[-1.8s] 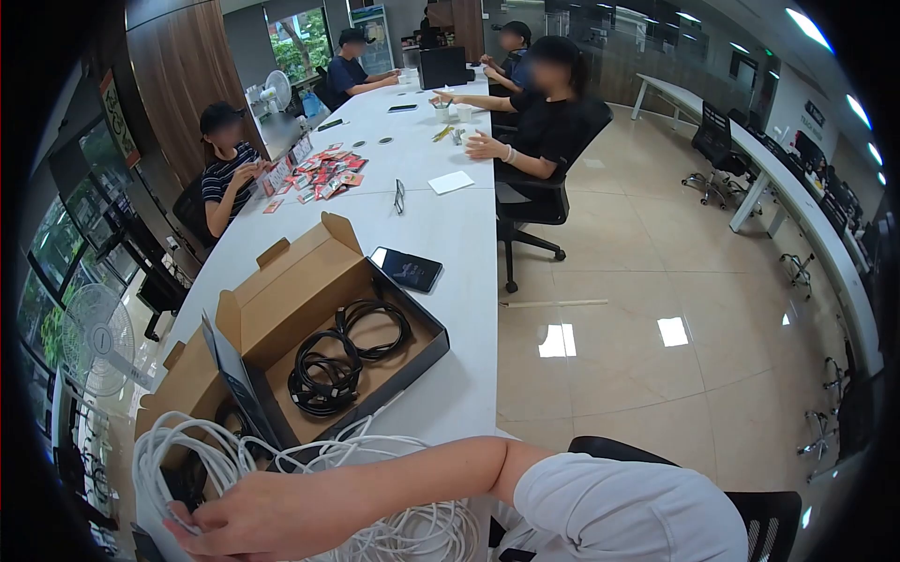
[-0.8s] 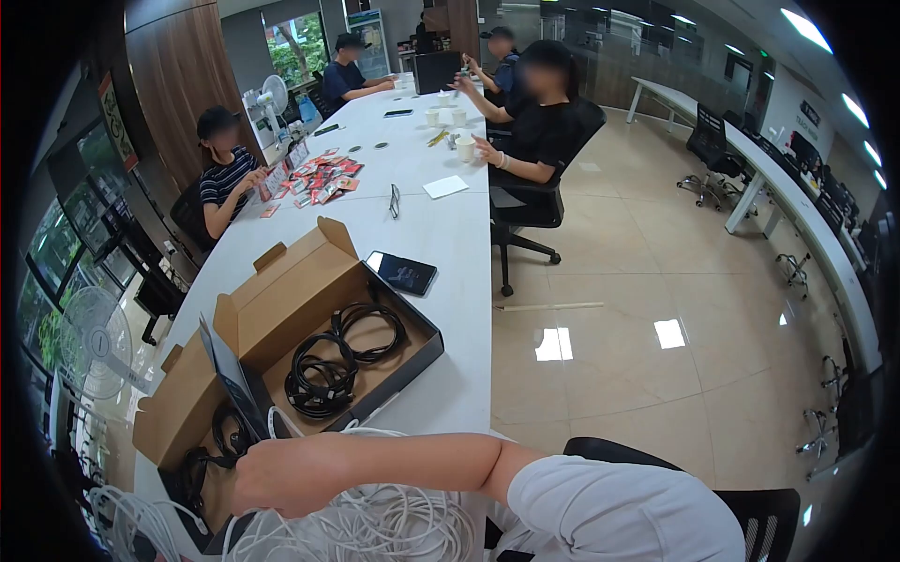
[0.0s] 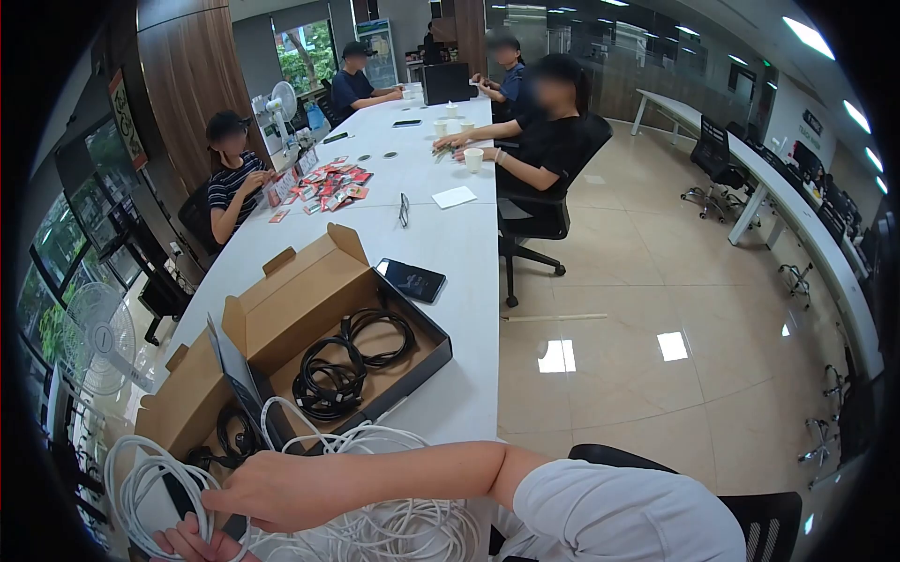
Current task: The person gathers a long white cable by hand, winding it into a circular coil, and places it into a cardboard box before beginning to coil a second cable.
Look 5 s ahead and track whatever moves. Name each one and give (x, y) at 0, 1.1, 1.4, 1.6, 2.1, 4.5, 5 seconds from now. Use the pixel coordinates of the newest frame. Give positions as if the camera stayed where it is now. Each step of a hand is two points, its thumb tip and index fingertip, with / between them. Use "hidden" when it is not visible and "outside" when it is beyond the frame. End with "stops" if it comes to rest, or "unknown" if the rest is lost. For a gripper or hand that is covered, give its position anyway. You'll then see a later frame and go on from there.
thick white network cable: (157, 495) (137, 531) (140, 526) (142, 528) (141, 530) hidden hidden
right hand: (265, 521)/(218, 494) (284, 506)/(278, 497) (274, 503)/(273, 495) (270, 504)/(271, 494) (270, 505)/(269, 501) unknown

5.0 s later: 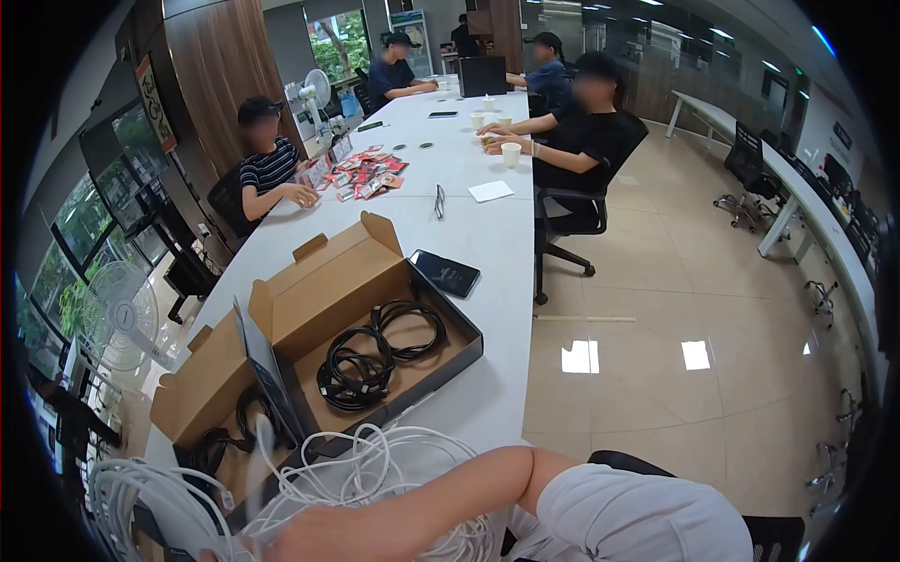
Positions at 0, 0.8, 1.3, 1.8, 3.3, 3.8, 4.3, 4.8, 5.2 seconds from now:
thick white network cable: hidden (198, 488) (210, 461) (221, 468) (253, 453) (225, 452) (187, 466) (170, 481) (162, 492)

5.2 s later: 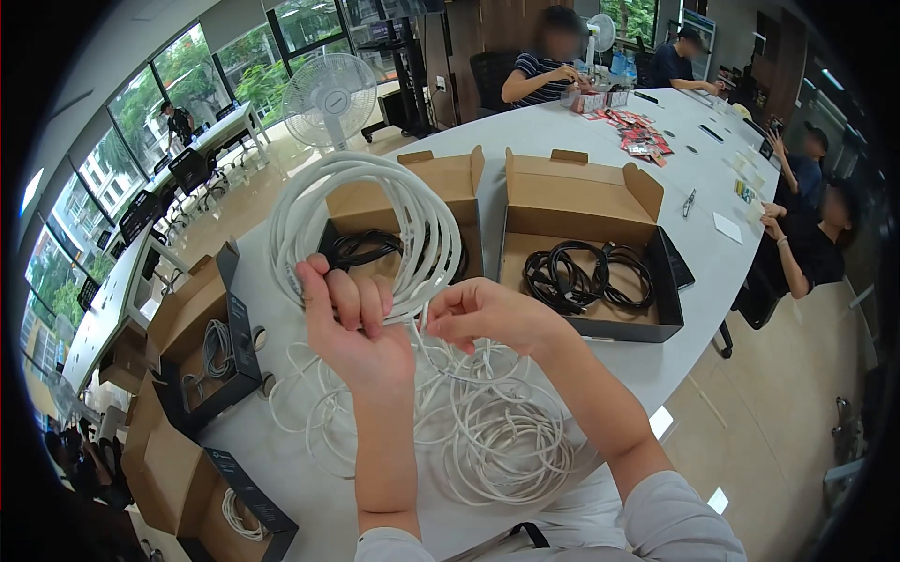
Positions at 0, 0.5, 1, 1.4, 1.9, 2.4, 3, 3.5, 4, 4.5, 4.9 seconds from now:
thick white network cable: (366, 236) (341, 235) (389, 242) (337, 236) (394, 232) (438, 230) (431, 235) (434, 243) (451, 251) (447, 238) (486, 245)
left hand: (298, 269)/(324, 261) (281, 260)/(303, 253) (333, 245)/(355, 254) (281, 257)/(297, 260) (321, 251)/(334, 294) (349, 248)/(358, 307) (353, 256)/(373, 303) (343, 263)/(361, 312) (391, 283)/(359, 257) (419, 253)/(414, 248) (477, 277)/(469, 276)
right hand: (429, 326)/(433, 337) (459, 313)/(463, 322) (460, 290)/(468, 292) (483, 287)/(494, 286) (488, 302)/(498, 301) (509, 285)/(537, 250) (491, 287)/(487, 227) (516, 300)/(506, 253) (587, 228)/(558, 206) (536, 235)/(512, 202) (505, 282)/(534, 211)

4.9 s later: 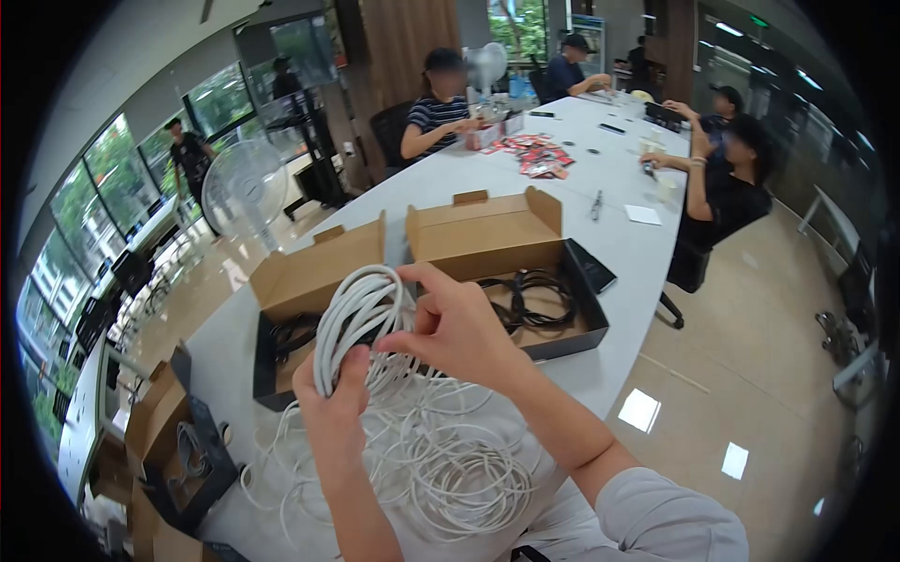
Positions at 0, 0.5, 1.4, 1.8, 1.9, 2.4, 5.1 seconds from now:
thick white network cable: (363, 320) (387, 322) (376, 334) (376, 332) (383, 331) (408, 354) hidden
left hand: (359, 349)/(356, 349) (377, 357)/(376, 362) (328, 328)/(331, 353) (332, 328)/(333, 351) (338, 328)/(338, 352) (342, 345)/(362, 360) unknown
right hand: (388, 347)/(400, 279) (400, 317)/(421, 260) (448, 297)/(378, 300) (427, 252)/(391, 304) (434, 244)/(406, 297) (464, 237)/(462, 264) unknown

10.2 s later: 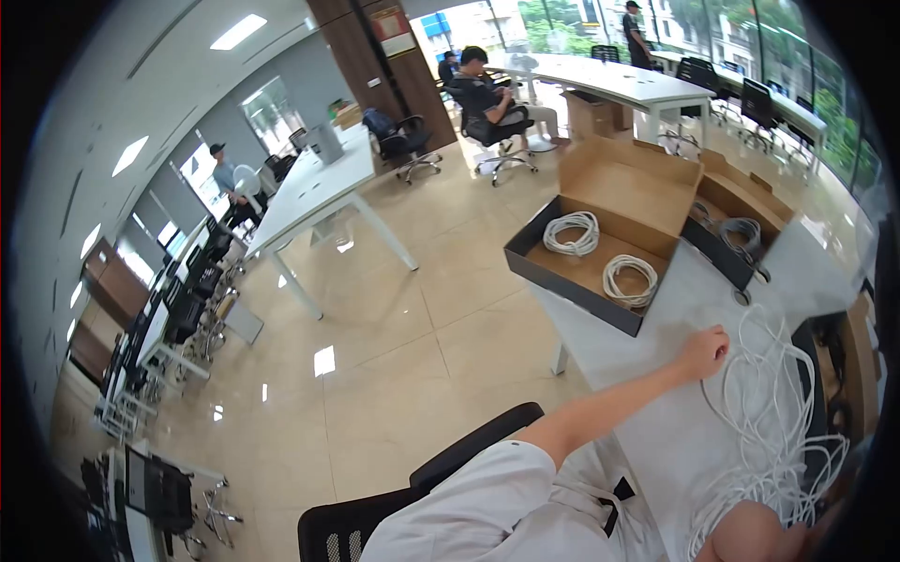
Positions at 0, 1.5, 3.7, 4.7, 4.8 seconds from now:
long white cable: (766, 421) (791, 457) hidden hidden hidden
left hand: (720, 353)/(721, 352) (801, 381)/(810, 375) unknown

